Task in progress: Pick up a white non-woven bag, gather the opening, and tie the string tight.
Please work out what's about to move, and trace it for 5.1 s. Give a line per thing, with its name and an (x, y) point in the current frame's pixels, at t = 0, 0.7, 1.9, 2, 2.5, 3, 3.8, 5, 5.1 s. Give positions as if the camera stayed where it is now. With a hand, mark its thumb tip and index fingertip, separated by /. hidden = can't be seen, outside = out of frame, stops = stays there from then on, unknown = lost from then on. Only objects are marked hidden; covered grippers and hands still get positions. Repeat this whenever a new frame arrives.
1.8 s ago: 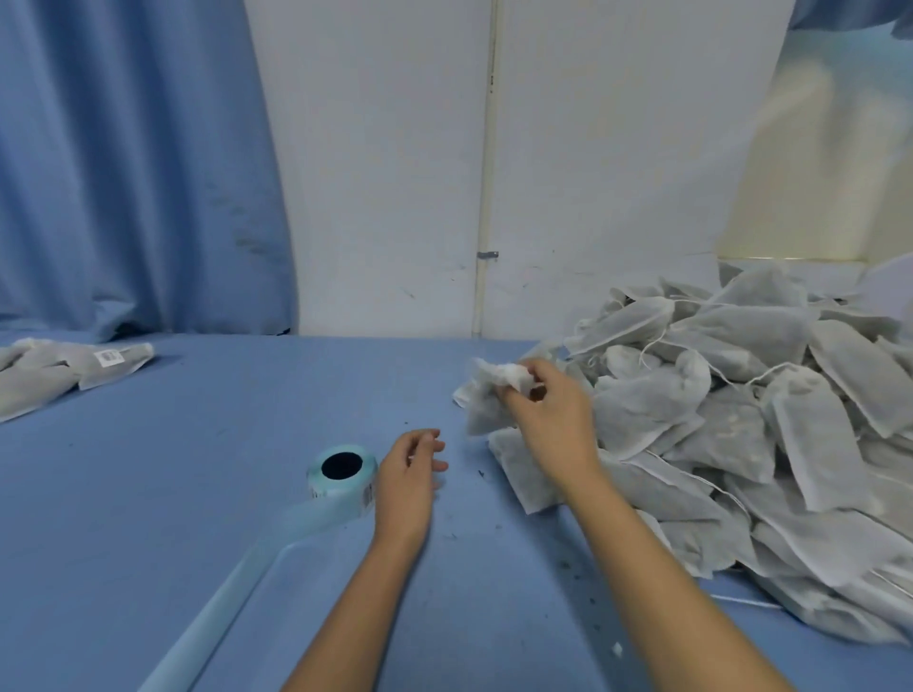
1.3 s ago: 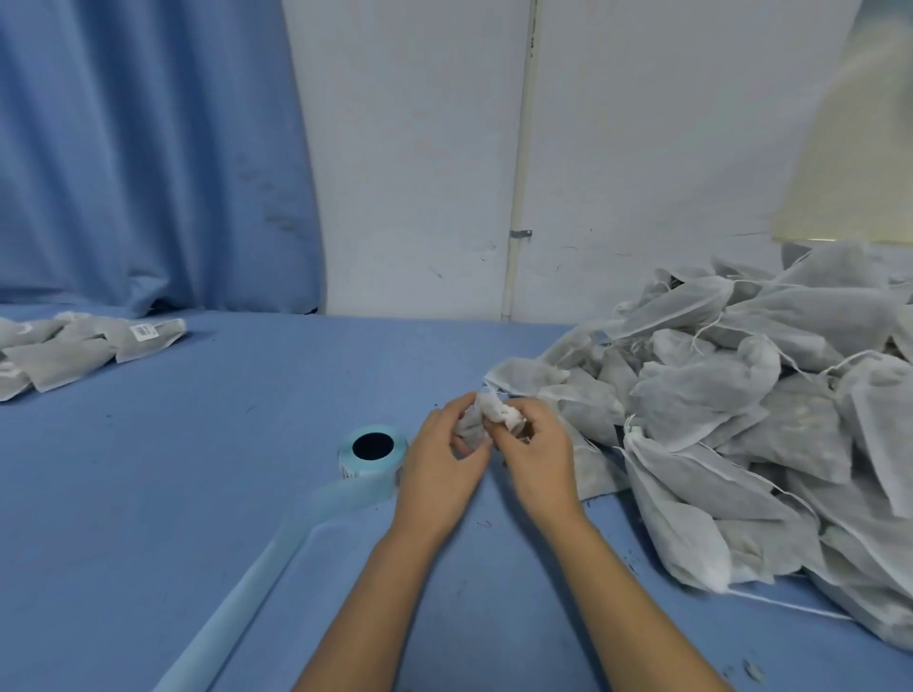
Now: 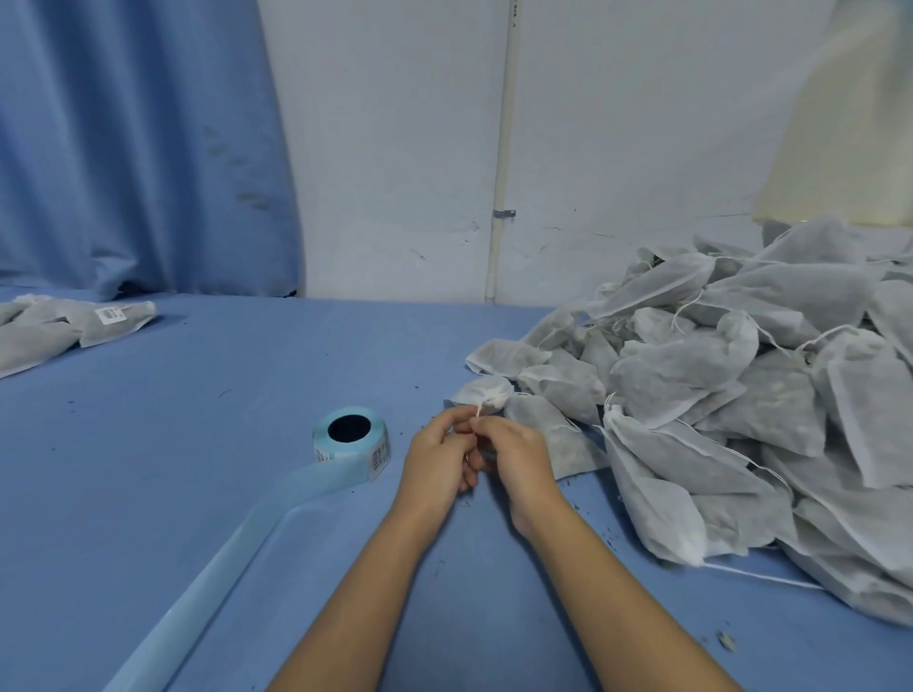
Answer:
white non-woven drawstring bag: (482, 395) (488, 393) (464, 407) (464, 408) (472, 415) (468, 405) (460, 405) (435, 397) (450, 398)
left hand: (465, 443)/(484, 416) (449, 426)/(453, 433) (476, 432)/(489, 428) (470, 429)/(478, 439) (447, 420)/(455, 428) (460, 414)/(469, 417) (468, 422)/(480, 426) (421, 401)/(441, 382) (416, 388)/(437, 369)
right hand: (469, 425)/(455, 438) (499, 404)/(483, 400) (497, 421)/(481, 402) (496, 421)/(480, 400) (473, 424)/(472, 417) (466, 430)/(470, 432) (498, 408)/(496, 415) (501, 405)/(511, 404) (483, 411)/(488, 410)

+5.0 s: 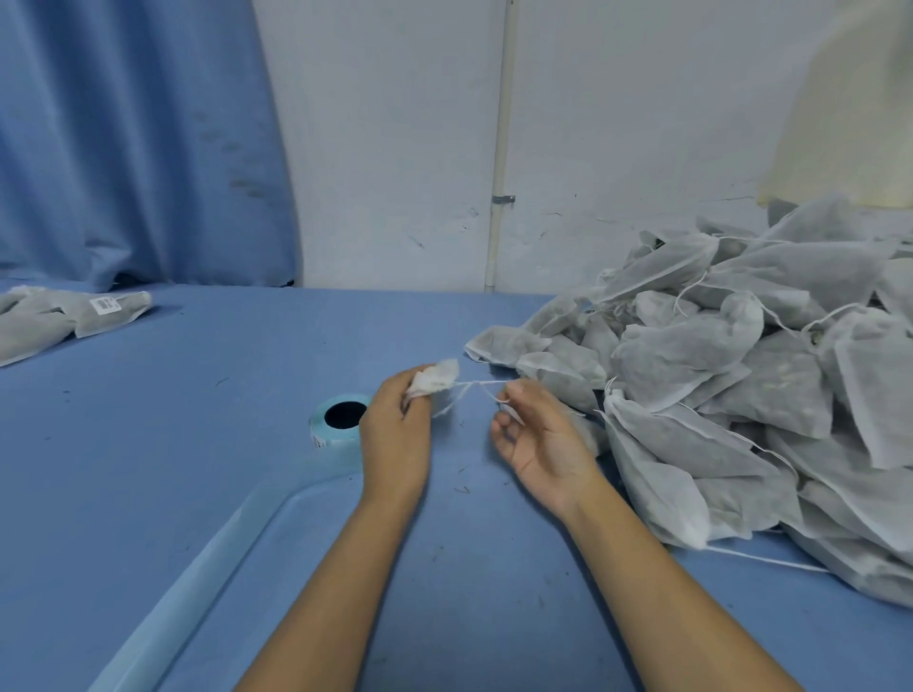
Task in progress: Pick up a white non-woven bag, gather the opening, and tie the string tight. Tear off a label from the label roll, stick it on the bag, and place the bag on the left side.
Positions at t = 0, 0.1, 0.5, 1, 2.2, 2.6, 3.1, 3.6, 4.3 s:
white non-woven drawstring bag: (432, 382) (448, 383) (451, 380) (415, 368) (406, 455) (398, 453) (403, 461) (392, 436) (399, 379)
light blue label roll: (340, 427) (340, 427) (340, 427) (340, 427) (441, 396) (439, 397) (436, 395) (446, 406) (446, 406)
white barcode label: hidden hidden hidden hidden hidden hidden hidden (441, 372) (407, 414)
left hand: (419, 387)/(439, 367) (414, 374)/(435, 353) (423, 366)/(413, 336) (409, 358)/(409, 355) (395, 416)/(377, 434) (393, 421)/(394, 439) (407, 437)/(405, 450) (382, 417)/(401, 399) (409, 378)/(407, 365)
right hand: (500, 389)/(510, 388) (481, 396)/(487, 395) (474, 388)/(476, 391) (452, 404)/(454, 402) (432, 415)/(441, 382) (453, 419)/(453, 404) (446, 415)/(447, 412) (456, 376)/(458, 378) (420, 406)/(425, 411)

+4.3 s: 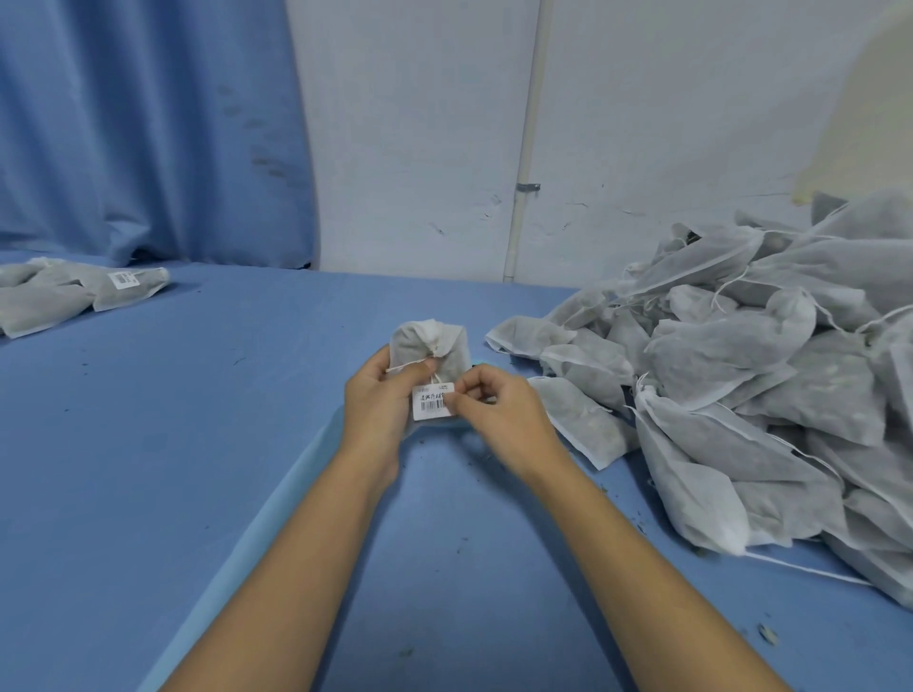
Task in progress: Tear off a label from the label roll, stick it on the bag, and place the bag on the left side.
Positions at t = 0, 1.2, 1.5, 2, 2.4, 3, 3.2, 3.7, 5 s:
white non-woven drawstring bag: (429, 364) (458, 344) (458, 347) (165, 265) (119, 314) stops
white non-woven drawstring bag: (585, 419) (585, 419) (585, 419) (585, 419) (554, 396) (553, 376) (560, 377) (545, 376) (483, 375)
light blue label roll: (489, 393) (489, 393) (489, 393) (489, 393) (489, 393) (489, 393) (489, 393) (469, 385) (385, 382)
white barcode label: (432, 401) (458, 360) (460, 360) hidden hidden hidden hidden hidden hidden
left hand: (436, 365)/(434, 351) (436, 336)/(459, 362) (439, 338)/(457, 366) (395, 325)/(359, 313) (465, 369)/(487, 359) (516, 378)/(531, 382) (493, 368)/(504, 372) (451, 386)/(467, 374) (455, 405)/(459, 396)
right hand: (445, 394)/(451, 399) (476, 336)/(460, 363) (478, 336)/(462, 359) (533, 368)/(526, 352) (564, 405)/(566, 379) (565, 384)/(553, 364) (579, 376)/(564, 371) (564, 373)/(550, 366) (509, 383)/(485, 369)

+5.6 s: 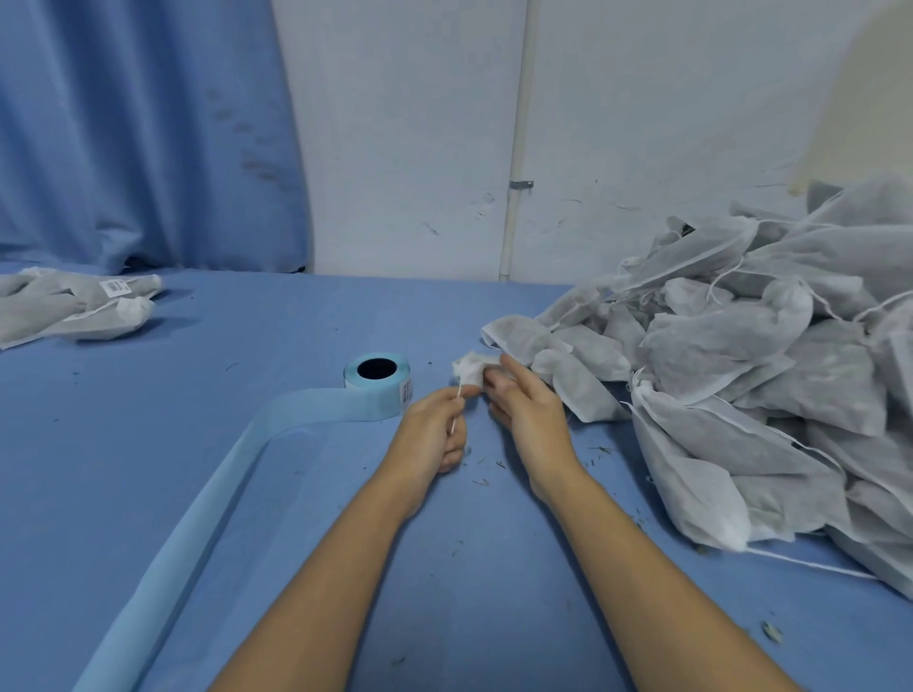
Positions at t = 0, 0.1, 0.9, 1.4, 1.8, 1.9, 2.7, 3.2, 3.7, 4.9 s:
white non-woven drawstring bag: (475, 371) (479, 372) (479, 370) (486, 366) (441, 365) (441, 365) (490, 395) (483, 382) (464, 374) (461, 382)
left hand: (457, 401)/(484, 393) (451, 409)/(472, 391) (472, 404)/(476, 417) (473, 396)/(471, 402) (488, 389)/(502, 347) (485, 384)/(495, 354) (481, 380)/(486, 395) (476, 371)/(486, 385) (478, 382)/(489, 391) (431, 393)/(442, 366)
right hand: (495, 379)/(493, 354) (496, 378)/(502, 364) (497, 381)/(487, 383) (506, 381)/(508, 402) (503, 406)/(475, 366) (501, 406)/(475, 365) (510, 375)/(511, 361) (484, 386)/(479, 391) (493, 389)/(491, 398) (517, 375)/(528, 383)

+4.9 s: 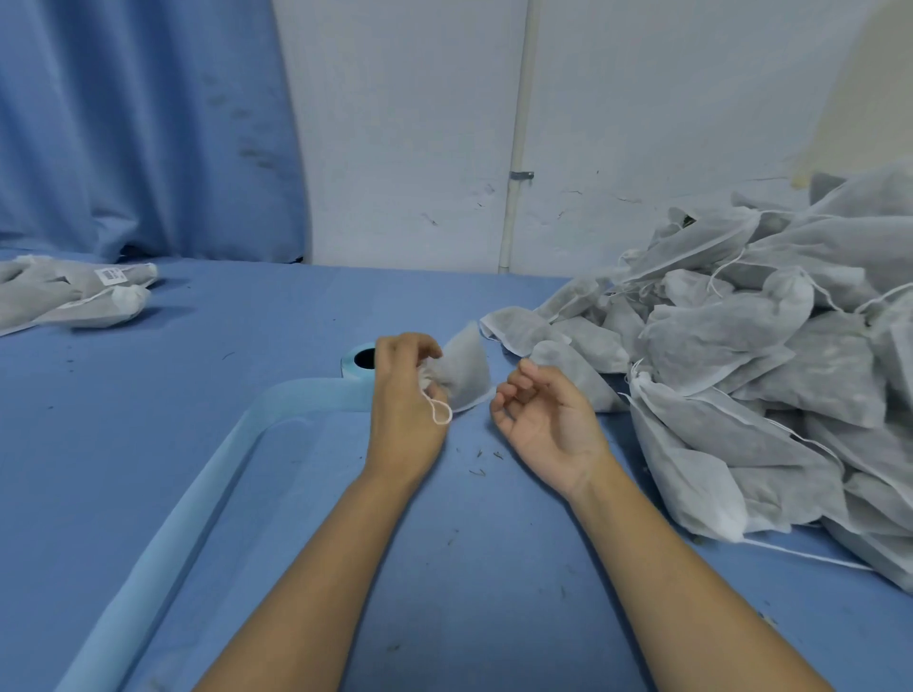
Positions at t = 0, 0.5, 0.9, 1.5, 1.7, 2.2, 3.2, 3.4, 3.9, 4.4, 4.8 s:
white non-woven drawstring bag: (458, 371) (459, 369) (458, 358) (445, 362) (447, 351) (382, 342) (360, 395) (361, 394) (368, 357) (404, 355) (408, 360)
light blue label roll: (361, 374) (361, 374) (361, 374) (361, 374) (361, 374) (370, 369) (383, 362) (384, 362) (381, 366) (377, 370) (374, 374)
white barcode label: hidden hidden hidden hidden hidden hidden (408, 378) (407, 380) (456, 376) (418, 393) (417, 394)
left hand: (428, 383)/(439, 356) (441, 381)/(447, 343) (426, 361)/(441, 332) (395, 346)/(394, 313) (432, 344)/(421, 327) (393, 339)/(386, 337) (342, 399)/(321, 395) (343, 400)/(321, 395) (360, 365)/(353, 365) (416, 364)/(412, 347) (410, 342)/(422, 340)
right hand: (515, 365)/(526, 374) (436, 424)/(458, 426) (489, 380)/(484, 379) (468, 379)/(466, 377) (471, 372)/(471, 373) (448, 387)/(454, 384) (392, 384)/(411, 371) (394, 383)/(409, 375) (457, 370)/(446, 357) (411, 384)/(441, 331) (406, 383)/(445, 342)

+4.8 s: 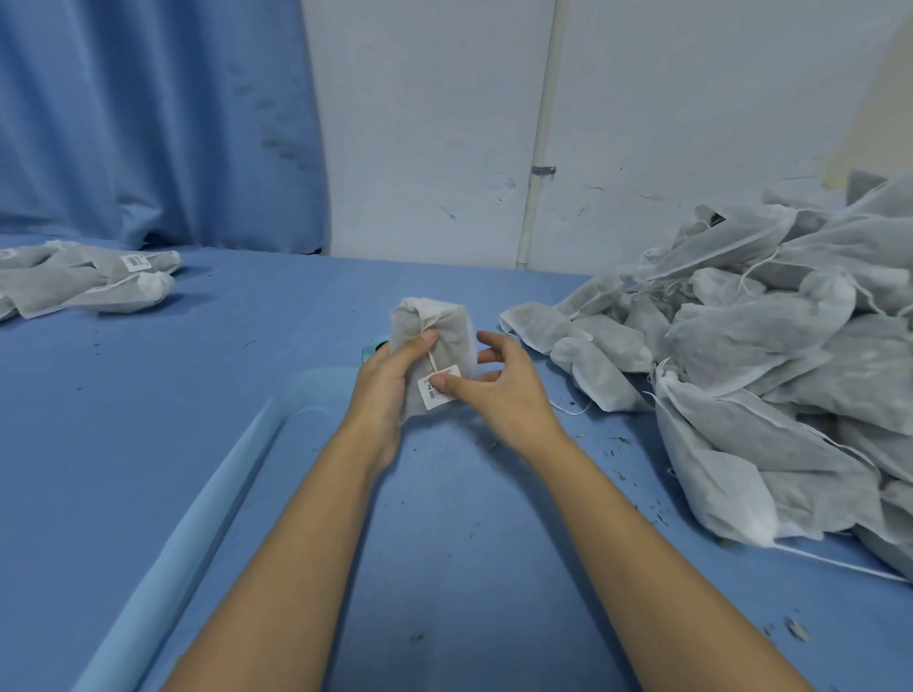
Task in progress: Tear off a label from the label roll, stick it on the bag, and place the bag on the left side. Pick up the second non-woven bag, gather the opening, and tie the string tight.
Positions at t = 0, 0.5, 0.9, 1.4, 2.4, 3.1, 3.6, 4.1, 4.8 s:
white non-woven drawstring bag: (434, 351) (467, 335) (459, 331) (114, 213) (68, 324) stops
white non-woven drawstring bag: (598, 375) (598, 375) (598, 375) (598, 375) (500, 373) (491, 362) (479, 363) (478, 357) (500, 348)
white barcode label: (439, 387) (466, 356) (462, 353) (87, 188) hidden hidden hidden hidden hidden
left hand: (435, 334)/(446, 332) (455, 346)/(460, 352) (444, 345)/(453, 347) (370, 297)/(356, 303) (471, 380)/(486, 336) (474, 361)/(486, 374) (492, 366)/(496, 394) (471, 362)/(478, 372) (495, 404)/(507, 383)
right hand: (429, 375)/(468, 335) (472, 340)/(468, 350) (475, 339)/(461, 345) (493, 348)/(488, 347) (532, 387)/(515, 374) (508, 377)/(503, 387) (511, 375)/(504, 365) (481, 412)/(479, 432) (502, 375)/(495, 373)

